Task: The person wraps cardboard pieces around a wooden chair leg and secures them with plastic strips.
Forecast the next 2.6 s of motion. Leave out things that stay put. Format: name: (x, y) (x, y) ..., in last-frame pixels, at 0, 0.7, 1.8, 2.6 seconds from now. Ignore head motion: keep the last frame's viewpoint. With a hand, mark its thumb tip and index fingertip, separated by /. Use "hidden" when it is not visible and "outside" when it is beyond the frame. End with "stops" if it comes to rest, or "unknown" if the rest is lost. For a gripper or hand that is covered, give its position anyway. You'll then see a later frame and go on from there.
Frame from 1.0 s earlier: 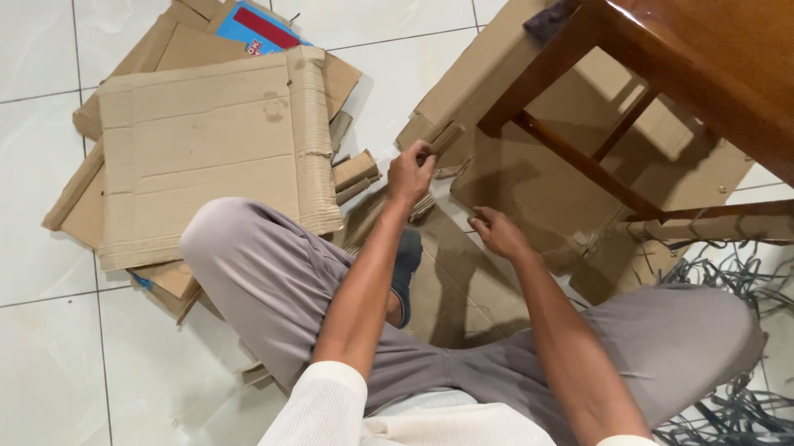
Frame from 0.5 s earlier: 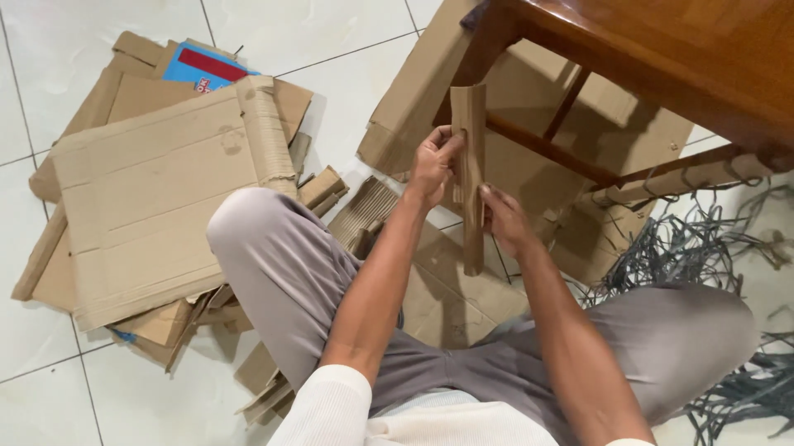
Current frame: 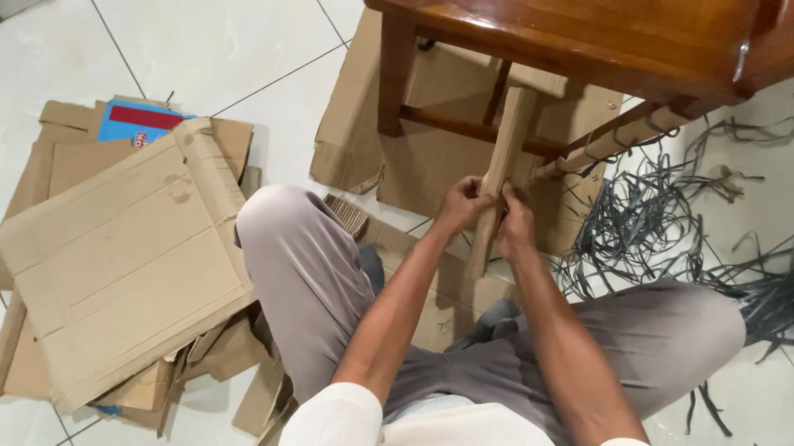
narrow folded cardboard strip: (498, 180) (481, 182) (473, 145) (470, 148)
left hand: (492, 194)/(489, 184) (462, 178)/(472, 175) (433, 136)/(433, 120) (438, 145)/(446, 128)
right hand: (508, 185)/(494, 184) (509, 199)/(509, 184) (520, 165)/(522, 148) (512, 157)/(513, 148)

